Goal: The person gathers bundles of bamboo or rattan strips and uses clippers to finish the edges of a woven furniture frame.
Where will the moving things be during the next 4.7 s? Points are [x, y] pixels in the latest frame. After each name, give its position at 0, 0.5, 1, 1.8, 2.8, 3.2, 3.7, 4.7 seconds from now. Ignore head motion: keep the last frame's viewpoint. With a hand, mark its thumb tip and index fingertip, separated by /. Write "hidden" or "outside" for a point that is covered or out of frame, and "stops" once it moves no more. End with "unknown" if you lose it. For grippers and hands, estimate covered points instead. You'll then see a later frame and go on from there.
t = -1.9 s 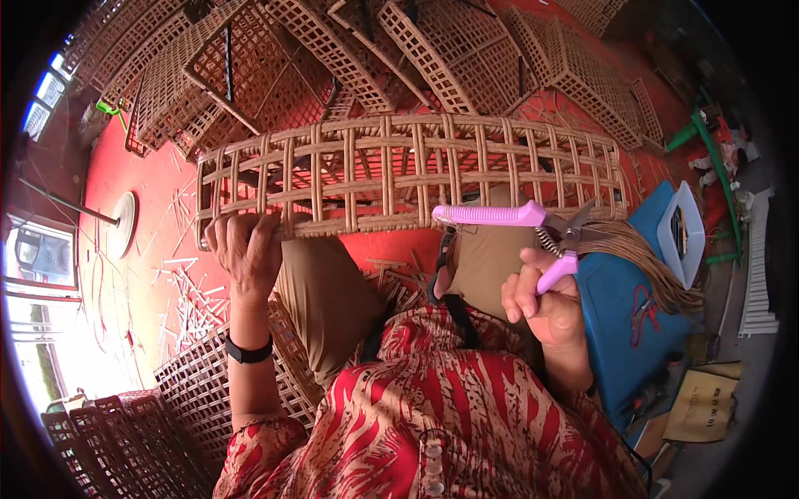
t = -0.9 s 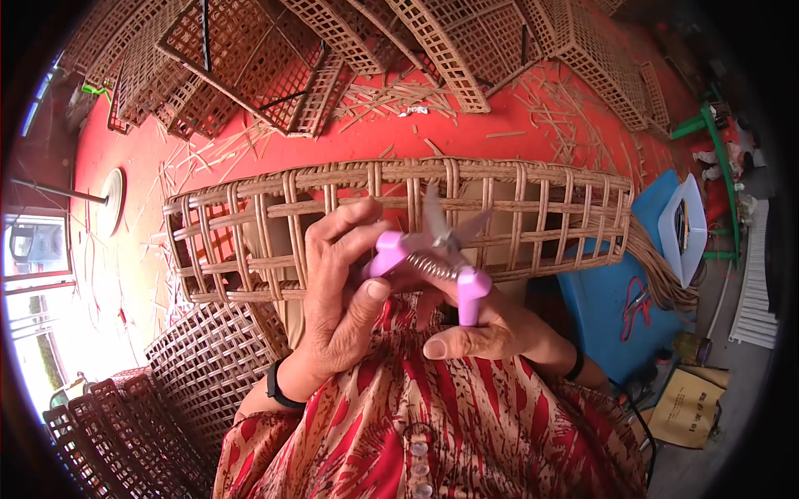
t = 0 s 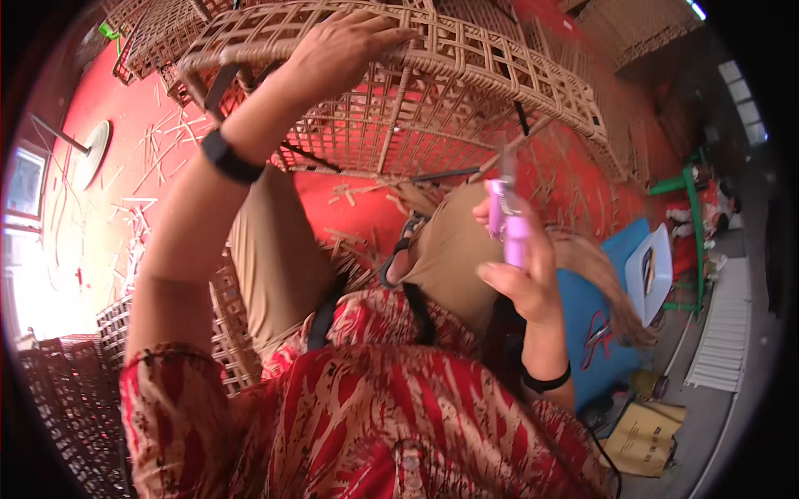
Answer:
pink-handled clippers: [507, 206] [464, 62] [467, 76] [458, 78] [463, 102] [459, 96] [472, 103] [469, 101]
woven rattan furniture frame: [399, 81] [406, 62] [404, 58] [373, 87] [373, 114] [367, 111] stops
left hand: [375, 56]/[415, 31] [392, 9]/outside [394, 30]/[416, 12] [415, 147]/[418, 131] [428, 77]/[425, 64] stops
right hand: [491, 271]/[494, 187] [455, 87]/[469, 62] [462, 88]/[478, 46] [447, 108]/[453, 76] [446, 136]/[467, 95] [447, 131]/[468, 90] [464, 134]/[474, 100] [457, 128]/[472, 91]

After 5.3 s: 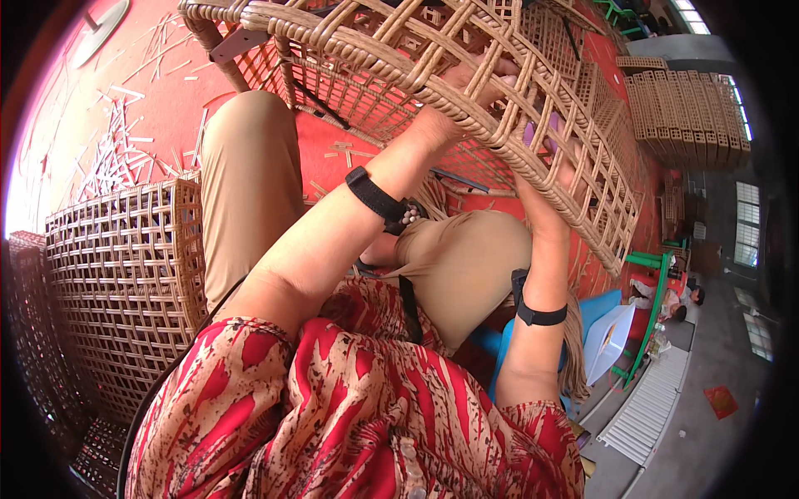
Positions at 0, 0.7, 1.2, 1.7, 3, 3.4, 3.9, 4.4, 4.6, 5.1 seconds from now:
pink-handled clippers: [539, 125] [512, 101] [531, 161] [518, 107] [532, 95] [527, 92] [520, 87] [521, 94] [516, 91] [529, 102]
woven rattan furniture frame: [437, 81] [436, 80] [451, 78] [476, 92] [489, 90] [494, 97] [490, 96] [479, 96] [487, 96] [488, 92]
left hand: [513, 82]/[517, 82] [509, 98]/[516, 85] [515, 63]/[513, 46] [470, 30]/[475, 26] [478, 34]/[484, 26] [499, 52]/[496, 37] [488, 50]/[489, 44] [482, 69]/[489, 44] [486, 67]/[488, 41] [495, 61]/[501, 40]
right hand: [515, 138]/[542, 120] [502, 125]/[523, 107] [509, 169]/[547, 139] [499, 133]/[525, 107] [511, 123]/[549, 98] [509, 130]/[559, 98] [498, 127]/[549, 93] [504, 125]/[542, 97] [507, 122]/[524, 118] [510, 122]/[545, 97]

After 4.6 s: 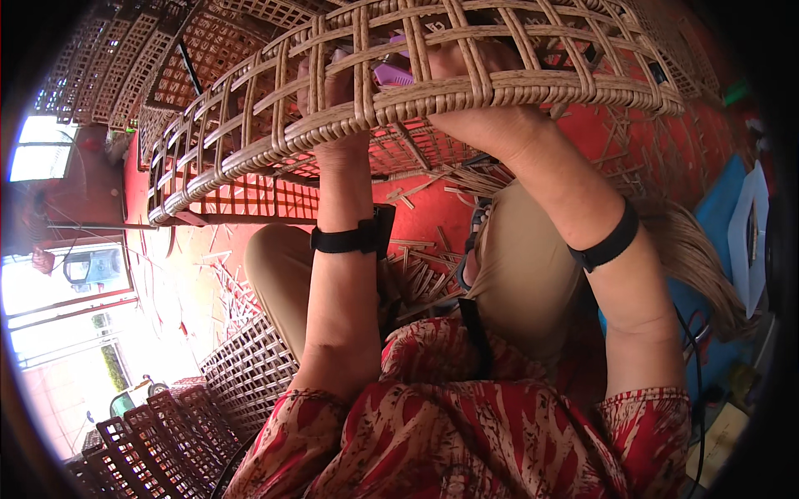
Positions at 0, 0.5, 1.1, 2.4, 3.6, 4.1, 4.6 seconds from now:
pink-handled clippers: [391, 65] [418, 56] [424, 43] [423, 39] [416, 54] hidden hidden
woven rattan furniture frame: [390, 90] [390, 84] [384, 80] [369, 77] [372, 94] [382, 99] [385, 96]
left hand: [353, 76]/[336, 55] [356, 61]/[345, 40] [346, 68]/[335, 51] [323, 54]/[338, 33] [309, 69]/[326, 50] [339, 70]/[346, 56] [309, 74]/[326, 57]
right hand: [420, 94]/[426, 74] [424, 91]/[427, 34] [444, 62]/[454, 26] [435, 83]/[429, 27] [424, 74]/[415, 46] unknown

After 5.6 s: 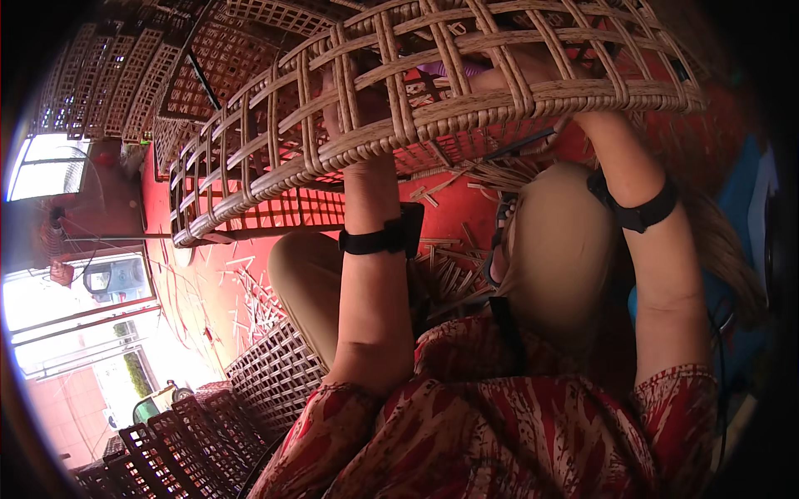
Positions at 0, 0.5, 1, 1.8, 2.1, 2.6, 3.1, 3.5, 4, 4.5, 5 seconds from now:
pink-handled clippers: hidden [462, 64] [458, 66] [459, 69] [469, 77] [479, 62] [539, 86] [507, 74] [510, 73] [560, 153] [604, 122]
woven rattan furniture frame: [409, 95] [415, 96] [412, 96] [401, 111] [379, 107] [381, 109] [387, 113] [401, 114] [382, 145] [425, 108] [401, 126]
short rattan offcut: hidden hidden hidden hidden hidden hidden [368, 124] [376, 148] hidden hidden hidden
left hand: [320, 72]/[336, 59] [340, 77]/[352, 63] [343, 74]/[358, 56] [370, 77]/[369, 59] [340, 71]/[359, 68] [392, 60]/[396, 49] [370, 140]/[384, 150] [375, 163]/[389, 176] [307, 58]/[243, 30] [361, 20]/[332, 14] [386, 20]/[346, 19]

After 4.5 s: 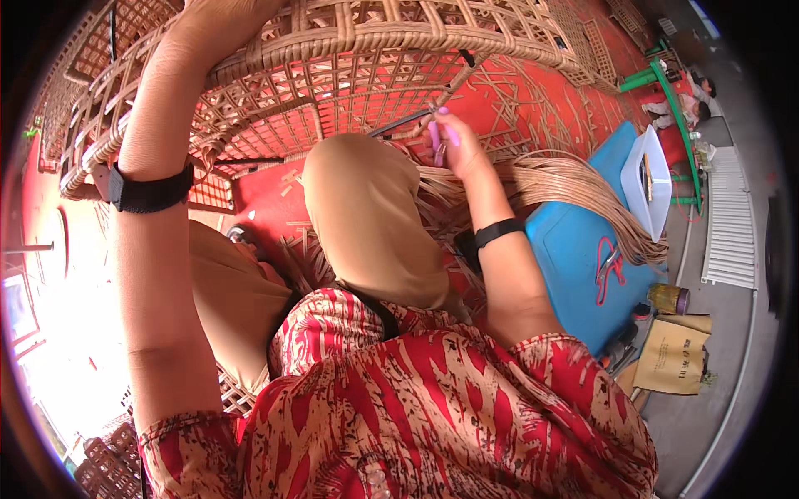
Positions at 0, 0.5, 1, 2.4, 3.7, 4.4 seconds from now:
pink-handled clippers: [437, 131] [482, 106] [485, 99] [477, 110] [435, 97] [435, 96]
woven rattan furniture frame: [331, 69] [303, 85] [304, 87] [298, 103] [321, 94] [345, 74]
right hand: [437, 115]/[429, 124] [479, 82]/[469, 117] [479, 77]/[475, 119] [467, 92]/[469, 121] [457, 86]/[437, 88] [462, 100]/[435, 88]

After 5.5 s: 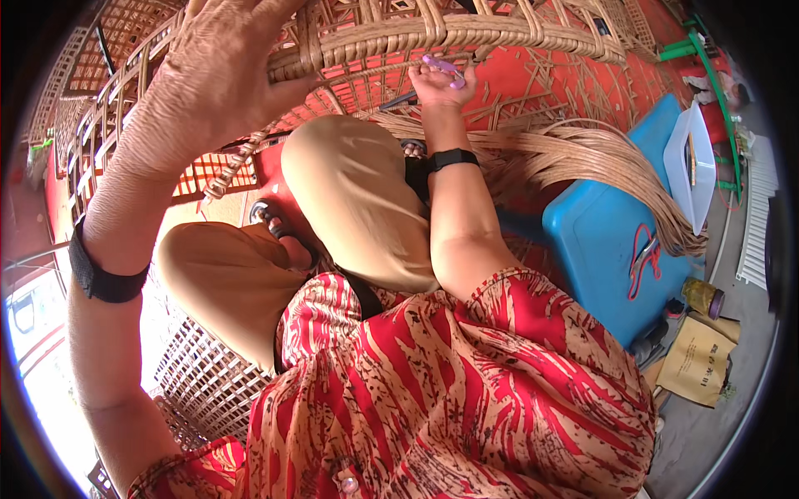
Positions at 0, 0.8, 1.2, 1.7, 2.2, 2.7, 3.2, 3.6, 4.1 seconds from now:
pink-handled clippers: [443, 70] [441, 69] [441, 70] [445, 79] [463, 76] [470, 82] [471, 100] [475, 108] [454, 101]
woven rattan furniture frame: [331, 50] [348, 59] [349, 57] [342, 69] [353, 69] [341, 76] [337, 100] [356, 97] [388, 84]
left hand: [307, 63]/outside [309, 30]/outside [318, 23]/outside [327, 58]/outside [336, 72]/outside [366, 85]/outside [368, 99]/[393, 16] [365, 103]/[403, 16] [390, 126]/[409, 15]
right hand: [473, 68]/[443, 60] [462, 68]/[443, 60] [460, 70]/[443, 64] [461, 80]/[445, 75] [485, 81]/[457, 67] [497, 80]/[481, 67] [491, 85]/[480, 73] [496, 101]/[484, 96] [483, 102]/[467, 91]

